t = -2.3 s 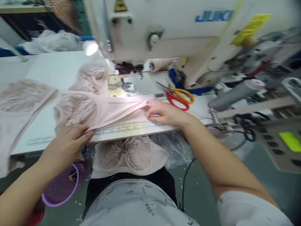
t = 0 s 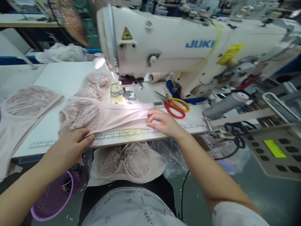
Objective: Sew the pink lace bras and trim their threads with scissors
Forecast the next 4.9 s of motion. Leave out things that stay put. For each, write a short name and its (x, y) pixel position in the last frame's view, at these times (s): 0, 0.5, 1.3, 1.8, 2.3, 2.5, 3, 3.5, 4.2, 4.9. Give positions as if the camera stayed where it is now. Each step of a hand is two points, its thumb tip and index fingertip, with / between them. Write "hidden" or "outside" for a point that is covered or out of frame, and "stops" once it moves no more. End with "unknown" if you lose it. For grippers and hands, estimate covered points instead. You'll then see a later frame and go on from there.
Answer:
left hand: (78, 142)/(90, 137) (95, 134)/(98, 133) (91, 135)/(95, 136) (91, 136)/(93, 135) (88, 138)/(95, 137) (88, 138)/(96, 135) (86, 141)/(95, 136) (87, 139)/(99, 133) (81, 141)/(95, 136) (82, 139)/(96, 134)
right hand: (146, 124)/(150, 126) (143, 128)/(141, 129) (148, 136)/(142, 136) (148, 133)/(145, 130) (148, 134)/(146, 133) (147, 134)/(145, 130) (148, 132)/(145, 129) (155, 123)/(146, 126) (153, 128)/(146, 129) (157, 125)/(148, 126)

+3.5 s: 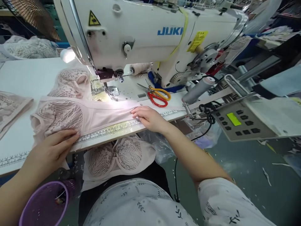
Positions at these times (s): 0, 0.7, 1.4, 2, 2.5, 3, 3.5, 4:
left hand: (71, 144)/(83, 135) (64, 148)/(80, 140) (64, 146)/(81, 137) (71, 135)/(75, 135) (73, 142)/(80, 139) (67, 147)/(79, 140) (53, 149)/(77, 139) unknown
right hand: (140, 116)/(132, 120) (139, 121)/(133, 123) (143, 117)/(134, 120) (98, 156)/(92, 145) (89, 153)/(88, 138) (118, 137)/(110, 134) (137, 119)/(133, 122) (136, 117)/(136, 120)

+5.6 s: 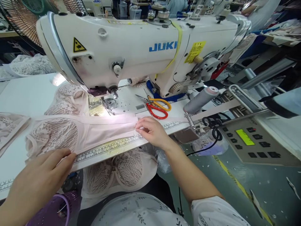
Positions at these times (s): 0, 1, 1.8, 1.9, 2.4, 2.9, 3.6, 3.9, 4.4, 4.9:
pink lace bra: (73, 133) (78, 140) (71, 138) (72, 138) (74, 137) (76, 140) (74, 142) (77, 139) (71, 141) (73, 140)
right hand: (138, 130)/(137, 132) (138, 134)/(138, 135) (137, 132)/(135, 134) (137, 132)/(132, 133) (136, 134)/(128, 136) (134, 139)/(130, 139) (130, 142)/(127, 142) (105, 167)/(98, 169) (133, 130)/(126, 131) (138, 138)/(132, 139)

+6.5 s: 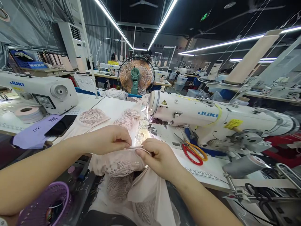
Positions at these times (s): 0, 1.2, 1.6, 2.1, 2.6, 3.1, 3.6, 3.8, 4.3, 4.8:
pink lace bra: (125, 164) (127, 175) (138, 176) (119, 148) (121, 149) (123, 148) (122, 147) (122, 147) (119, 152) (122, 158)
right hand: (138, 149)/(152, 161) (175, 174)/(174, 178) (176, 170)/(180, 166) (162, 158)/(162, 162) (168, 146)/(166, 148) (157, 151)/(155, 152) (164, 147)/(161, 148) (152, 145)/(151, 145) (130, 145)/(129, 145) (130, 153)/(129, 151)

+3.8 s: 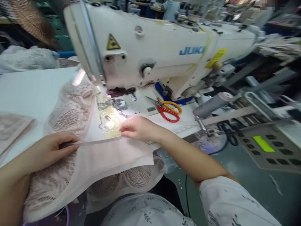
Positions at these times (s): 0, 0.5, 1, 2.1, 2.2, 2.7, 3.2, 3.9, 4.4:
pink lace bra: (80, 166) (72, 189) (77, 208) outside outside outside outside outside (89, 186)
left hand: (82, 144)/(82, 145) (76, 163)/(81, 162) (81, 181)/(85, 186) outside/(44, 221) outside/(41, 225) outside outside (45, 201)/(38, 201) (81, 139)/(76, 144)
right hand: (125, 134)/(123, 135) (91, 160)/(89, 160) (92, 182)/(89, 177) (117, 192)/(123, 194) (117, 193)/(124, 194) (115, 215)/(126, 199) (120, 204)/(115, 203) (119, 197)/(120, 186) (120, 158)/(118, 153)

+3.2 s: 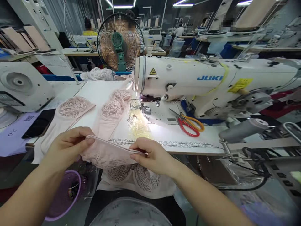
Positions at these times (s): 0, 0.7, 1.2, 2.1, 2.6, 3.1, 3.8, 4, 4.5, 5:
pink lace bra: (113, 157) (117, 156) (115, 146) (113, 142) (65, 146) (110, 130) (106, 122) (105, 122) (106, 122) (105, 131)
red-handled scissors: (186, 126) (186, 126) (186, 126) (186, 126) (186, 126) (186, 126) (183, 121) (178, 116) (165, 107) (163, 109)
yellow-handled scissors: (192, 122) (192, 122) (192, 122) (192, 122) (192, 122) (192, 122) (189, 117) (184, 113) (168, 103) (162, 104)
small flat metal blade: (172, 120) (172, 120) (172, 120) (172, 120) (172, 120) (172, 120) (172, 120) (172, 120) (171, 118) (154, 120)
left hand: (95, 138)/(92, 139) (106, 129)/(102, 130) (120, 116)/(116, 119) (116, 114)/(113, 116) unknown
right hand: (133, 156)/(130, 154) (134, 150)/(134, 149) (137, 139)/(136, 137) (137, 136)/(141, 139) (88, 187)/(97, 189) (136, 130)/(138, 132) (188, 124)/(188, 120) (182, 119)/(183, 115) (169, 113)/(170, 111) (154, 123)/(154, 124)

